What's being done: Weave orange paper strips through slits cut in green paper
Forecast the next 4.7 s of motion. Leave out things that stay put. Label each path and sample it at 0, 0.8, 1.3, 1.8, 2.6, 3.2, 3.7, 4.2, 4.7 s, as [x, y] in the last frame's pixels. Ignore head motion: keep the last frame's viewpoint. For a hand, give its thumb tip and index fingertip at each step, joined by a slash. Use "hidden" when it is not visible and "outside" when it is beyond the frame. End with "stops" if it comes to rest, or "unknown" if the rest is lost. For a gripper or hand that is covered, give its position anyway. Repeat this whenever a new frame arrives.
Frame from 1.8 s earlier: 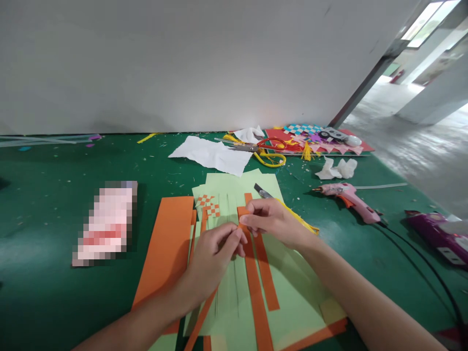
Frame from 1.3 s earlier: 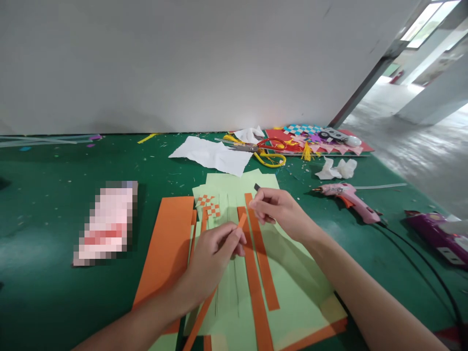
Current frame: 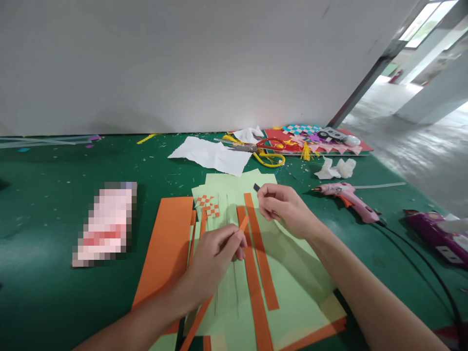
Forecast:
right hand: [258, 205]/[259, 209] [238, 225]/[247, 232] [242, 216]/[249, 224] [245, 226]/[246, 231] [247, 232]/[247, 234] [257, 208]/[259, 211] [238, 225]/[248, 232] [237, 228]/[249, 233] [242, 222]/[246, 227]

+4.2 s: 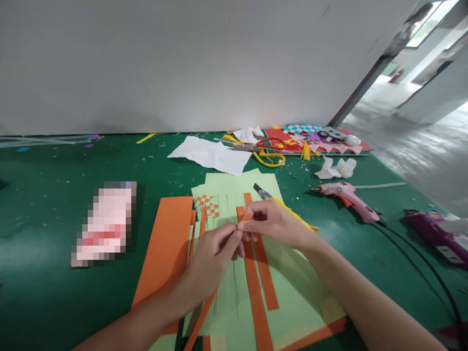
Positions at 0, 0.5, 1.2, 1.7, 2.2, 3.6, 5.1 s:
narrow folded orange paper strip: [219, 278] [217, 276] [219, 278] [217, 278] [217, 279] [220, 269] [233, 239]
right hand: [237, 228]/[248, 234] [241, 222]/[246, 227] [238, 230]/[251, 232] [246, 227]/[248, 228] [247, 232]/[249, 232] stops

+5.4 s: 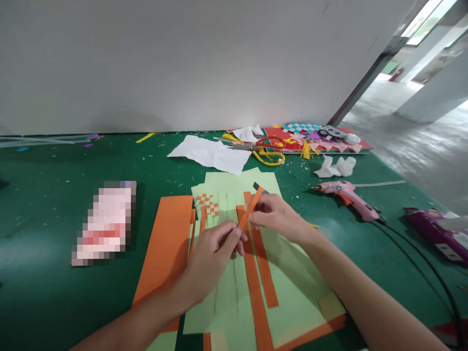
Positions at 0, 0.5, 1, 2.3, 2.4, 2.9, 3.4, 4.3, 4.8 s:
narrow folded orange paper strip: [233, 238] [233, 238] [244, 222] [249, 217] [242, 224] [240, 228] stops
wide orange paper strip: [260, 248] [260, 248] [260, 248] [260, 248] [260, 248] [259, 247] [262, 248] [237, 248] [232, 248]
left hand: [242, 228]/[245, 246] [240, 227]/[245, 244] [241, 228]/[245, 245] [236, 224]/[241, 243] [236, 224]/[241, 243] [244, 239]/[255, 229] [247, 235]/[245, 224] [244, 227]/[247, 244] [249, 233]/[252, 246]
right hand: [253, 217]/[255, 223] [261, 187]/[265, 199] [249, 200]/[260, 213] [247, 202]/[263, 218] [244, 204]/[257, 219] [250, 206]/[239, 198] [249, 202]/[245, 174] [238, 210]/[229, 212] [235, 218]/[227, 221]

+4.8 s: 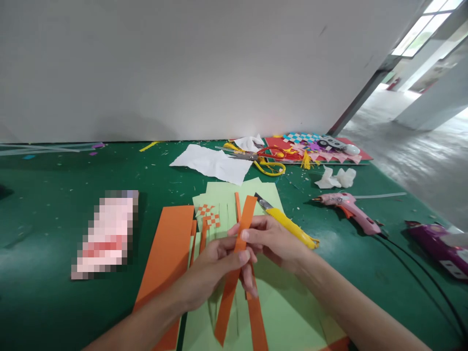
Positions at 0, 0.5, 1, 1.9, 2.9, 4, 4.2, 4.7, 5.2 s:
wide orange paper strip: [235, 266] [232, 271] [230, 274] [221, 267] [222, 279] [221, 284] [220, 284] [220, 286] [216, 285]
left hand: [251, 250]/[254, 264] [251, 246]/[245, 275] [252, 251]/[234, 278] [247, 251]/[242, 272] [242, 237]/[243, 267] [243, 244]/[237, 270] [240, 243]/[233, 267] [243, 240]/[240, 269] [239, 236]/[233, 269]
right hand: [238, 235]/[229, 236] [232, 234]/[234, 244] [228, 235]/[233, 250] [236, 229]/[233, 241] [237, 238]/[230, 242] [232, 237]/[233, 246] [235, 233]/[227, 234] [232, 232]/[234, 245] [239, 230]/[234, 238]

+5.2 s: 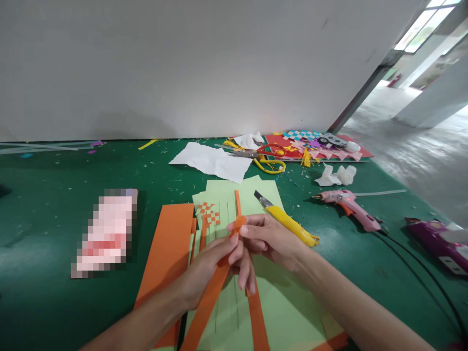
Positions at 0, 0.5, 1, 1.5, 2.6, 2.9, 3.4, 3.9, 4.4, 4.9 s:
wide orange paper strip: [216, 282] [214, 284] [232, 284] [215, 283] [224, 286] [232, 288] [233, 287] [237, 288] [237, 288] [232, 289]
left hand: [239, 233]/[233, 266] [241, 237]/[234, 271] [247, 241]/[245, 268] [238, 235]/[240, 263] [243, 237]/[248, 258] [244, 240]/[239, 264] [245, 239]/[239, 269] [247, 243]/[243, 274] [247, 245]/[239, 275] [248, 248]/[237, 274]
right hand: [239, 228]/[234, 235] [237, 233]/[235, 236] [233, 233]/[244, 238] [234, 232]/[236, 238] [234, 227]/[239, 240] [231, 229]/[239, 241] [232, 231]/[241, 240] [232, 236]/[243, 241] [232, 238]/[243, 242] [238, 236]/[238, 240]

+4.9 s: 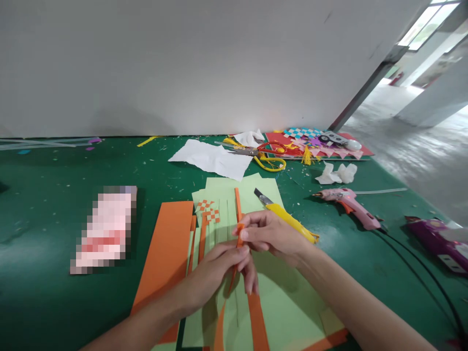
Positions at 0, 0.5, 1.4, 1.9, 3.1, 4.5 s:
wide orange paper strip: [231, 287] [232, 287] [215, 284] [223, 286] [222, 303] [223, 287]
left hand: [247, 245]/[237, 271] [248, 249]/[237, 275] [236, 230]/[244, 261] [239, 232]/[250, 253] [239, 233]/[256, 247] [244, 240]/[254, 256]
right hand: [237, 234]/[237, 238] [237, 235]/[243, 239] [236, 227]/[234, 240] [238, 227]/[233, 240] [234, 237]/[231, 236] [236, 229]/[228, 230]

